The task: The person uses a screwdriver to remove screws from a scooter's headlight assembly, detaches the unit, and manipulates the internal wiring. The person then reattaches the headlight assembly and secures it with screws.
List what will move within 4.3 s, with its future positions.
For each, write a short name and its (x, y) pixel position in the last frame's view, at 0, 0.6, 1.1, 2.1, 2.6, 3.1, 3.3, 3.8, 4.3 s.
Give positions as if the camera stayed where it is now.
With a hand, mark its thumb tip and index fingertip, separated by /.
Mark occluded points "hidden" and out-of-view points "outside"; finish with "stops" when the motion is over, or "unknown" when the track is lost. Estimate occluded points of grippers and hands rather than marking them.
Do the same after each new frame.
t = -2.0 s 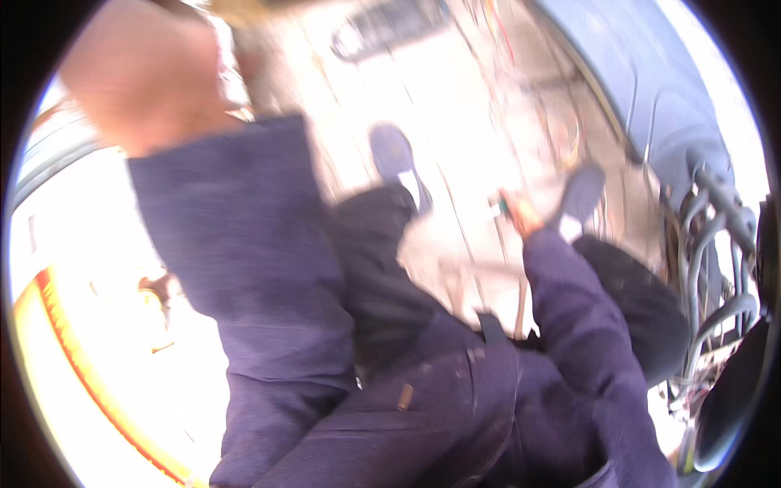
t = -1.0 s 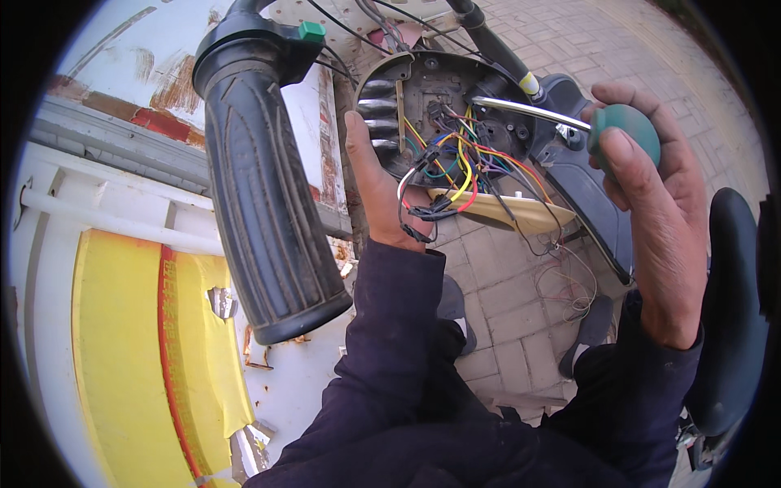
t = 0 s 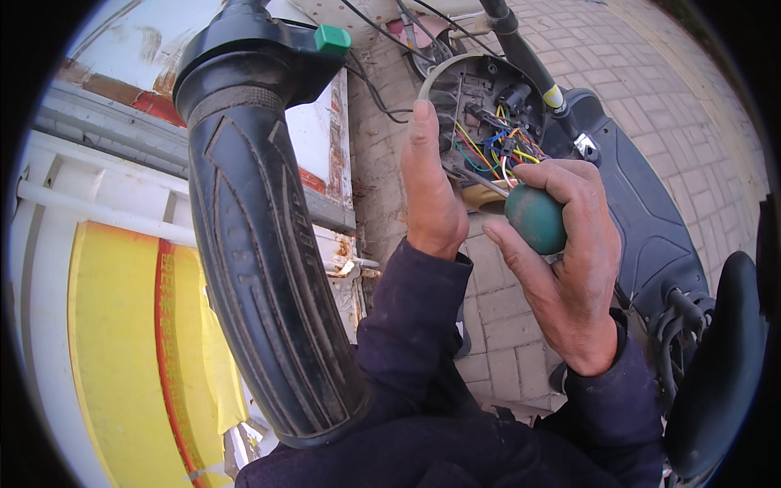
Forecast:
green-handled screwdriver: (517, 205) (524, 190) (524, 192) (527, 183) stops
left hand: (413, 101)/(467, 89) (410, 106)/(452, 87) (406, 106)/(449, 83) (412, 104)/(451, 84) (421, 101)/(462, 88) (416, 102)/(453, 84) (413, 103)/(450, 83) (415, 102)/(452, 82) (425, 112)/(458, 85)
right hand: (496, 224)/(526, 171) (501, 206)/(535, 159) (500, 207)/(536, 162) (503, 199)/(537, 156) (503, 195)/(539, 153) (510, 195)/(544, 154) stops

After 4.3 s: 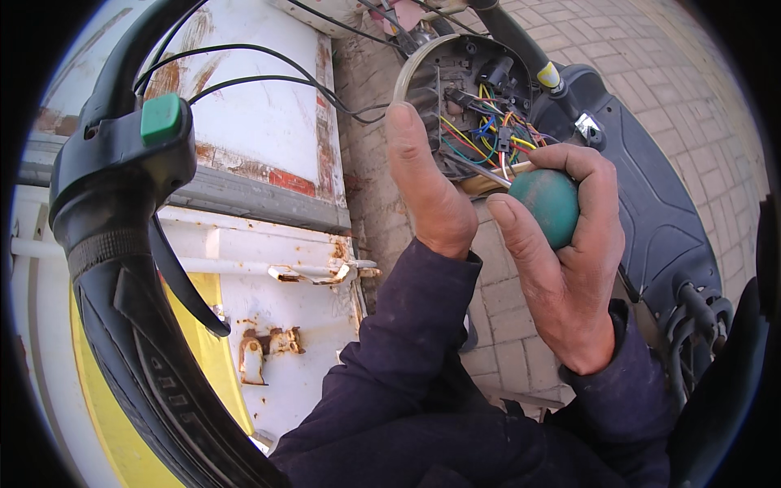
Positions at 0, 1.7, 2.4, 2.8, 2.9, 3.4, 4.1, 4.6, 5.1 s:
green-handled screwdriver: (521, 193) (510, 204) (514, 215) (515, 191) (515, 196) (519, 188) (507, 205) (513, 192) (518, 187)
left hand: (387, 114)/(430, 75) (377, 119)/(444, 83) (377, 132)/(434, 90) (379, 116)/(442, 83) (380, 115)/(445, 82) (377, 117)/(446, 85) (380, 110)/(454, 81) (376, 113)/(451, 81) (373, 114)/(442, 78)
right hand: (499, 206)/(538, 160) (502, 225)/(521, 162) (514, 221)/(513, 165) (506, 211)/(512, 131) (509, 213)/(515, 138) (513, 219)/(508, 145) (503, 214)/(512, 144) (506, 222)/(517, 147) (511, 220)/(518, 142)

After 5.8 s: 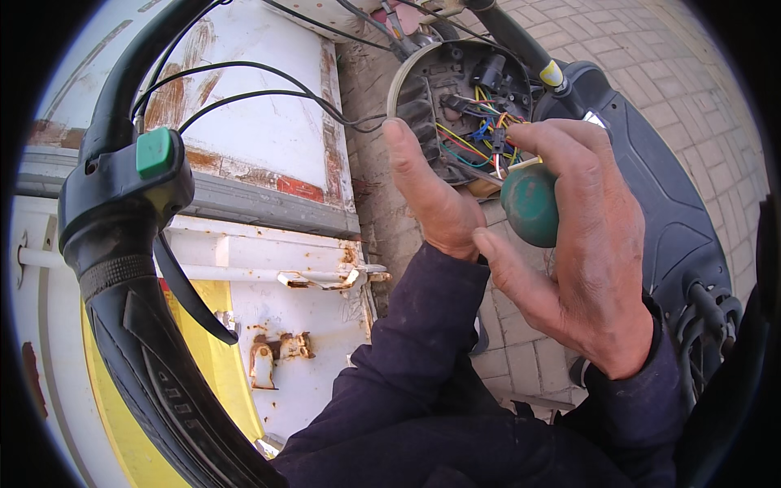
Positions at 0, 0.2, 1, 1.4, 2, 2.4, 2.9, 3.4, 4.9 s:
green-handled screwdriver: (514, 192) (507, 196) (504, 197) (508, 193) (516, 189) (507, 197) (508, 190) (498, 203) (510, 195)

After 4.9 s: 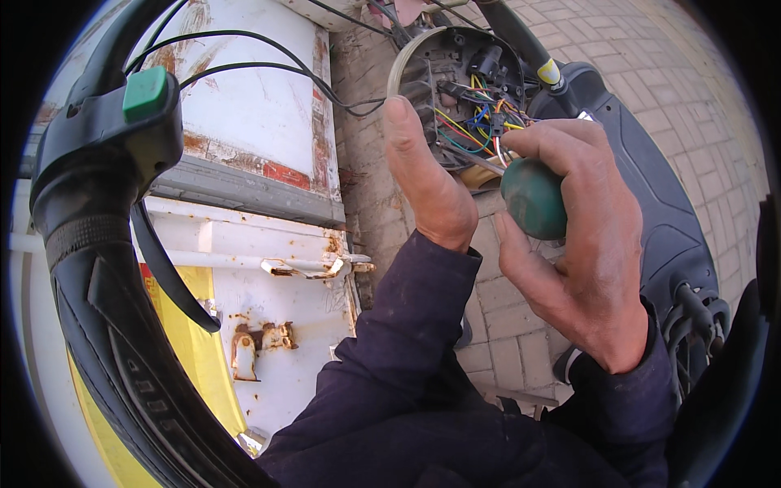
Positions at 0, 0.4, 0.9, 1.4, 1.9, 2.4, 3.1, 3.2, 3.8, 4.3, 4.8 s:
green-handled screwdriver: (514, 182) (506, 186) (512, 185) (521, 178) (523, 177) (522, 175) (519, 178) (520, 176) (524, 175) (543, 146) (548, 156)
round black headlight housing with wires: (459, 96) (457, 96) (455, 96) (457, 96) (455, 96) (456, 95) (454, 95) (454, 95) (456, 95) (479, 124) (486, 135)
left hand: (385, 109)/(424, 70) (381, 111)/(420, 75) (374, 107)/(421, 70) (381, 106)/(425, 71) (377, 106)/(420, 72) (377, 106)/(418, 68) (377, 105)/(413, 69) (378, 104)/(416, 69) (382, 102)/(417, 66) (394, 78)/(433, 45) (396, 80)/(443, 46)
right hand: (510, 211)/(525, 128) (512, 222)/(514, 135) (519, 213)/(522, 133) (521, 209)/(531, 131) (524, 214)/(535, 137) (524, 211)/(536, 129) (536, 211)/(528, 134) (534, 212)/(533, 130) (523, 199)/(540, 124) (566, 132)/(556, 88) (557, 158)/(549, 100)

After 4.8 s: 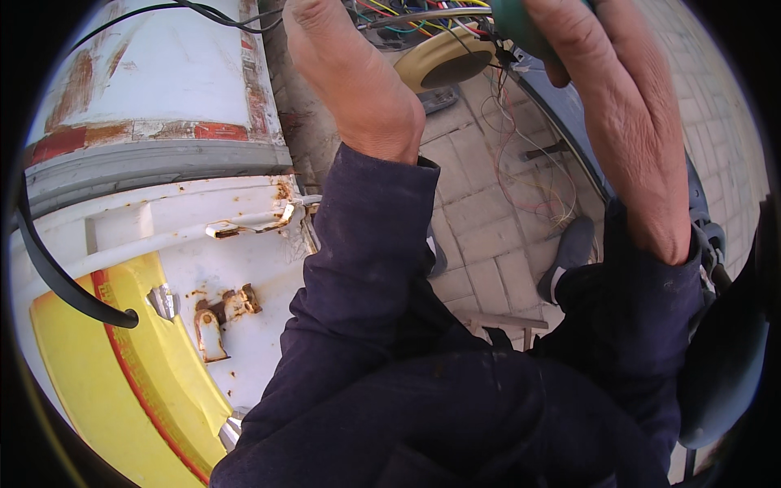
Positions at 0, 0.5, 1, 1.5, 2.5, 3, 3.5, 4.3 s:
green-handled screwdriver: (500, 13) (487, 29) (486, 33) (492, 29) (487, 68) (475, 65) (482, 65) (497, 59)
round black headlight housing with wires: (415, 17) outside outside outside outside outside outside outside
left hand: outside outside outside (258, 1)/outside outside outside outside outside
right hand: (514, 2)/outside (507, 65)/outside (525, 71)/(488, 1) (517, 73)/(495, 0) (448, 45)/(453, 26) (434, 43)/(447, 44) (453, 47)/(460, 43) (476, 52)/(484, 45)

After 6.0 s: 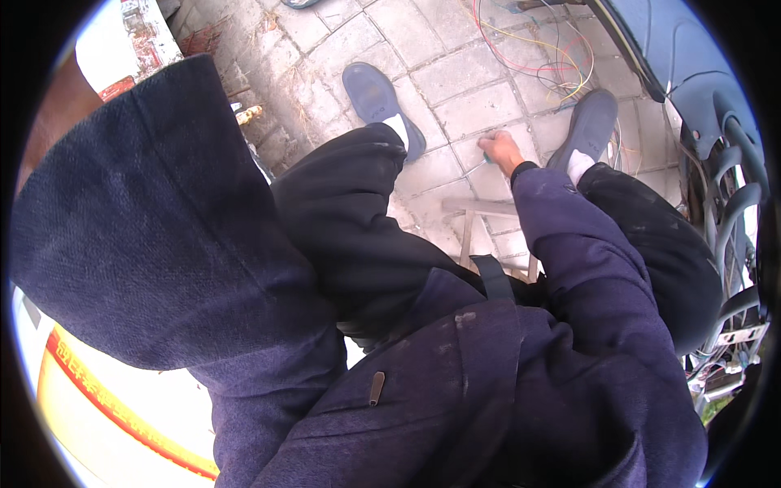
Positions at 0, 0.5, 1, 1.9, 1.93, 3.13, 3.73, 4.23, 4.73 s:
green-handled screwdriver: (489, 155) (495, 94) hidden hidden hidden hidden hidden (674, 55) (553, 99)
right hand: (478, 142)/(480, 147) (472, 82)/(482, 77) unknown

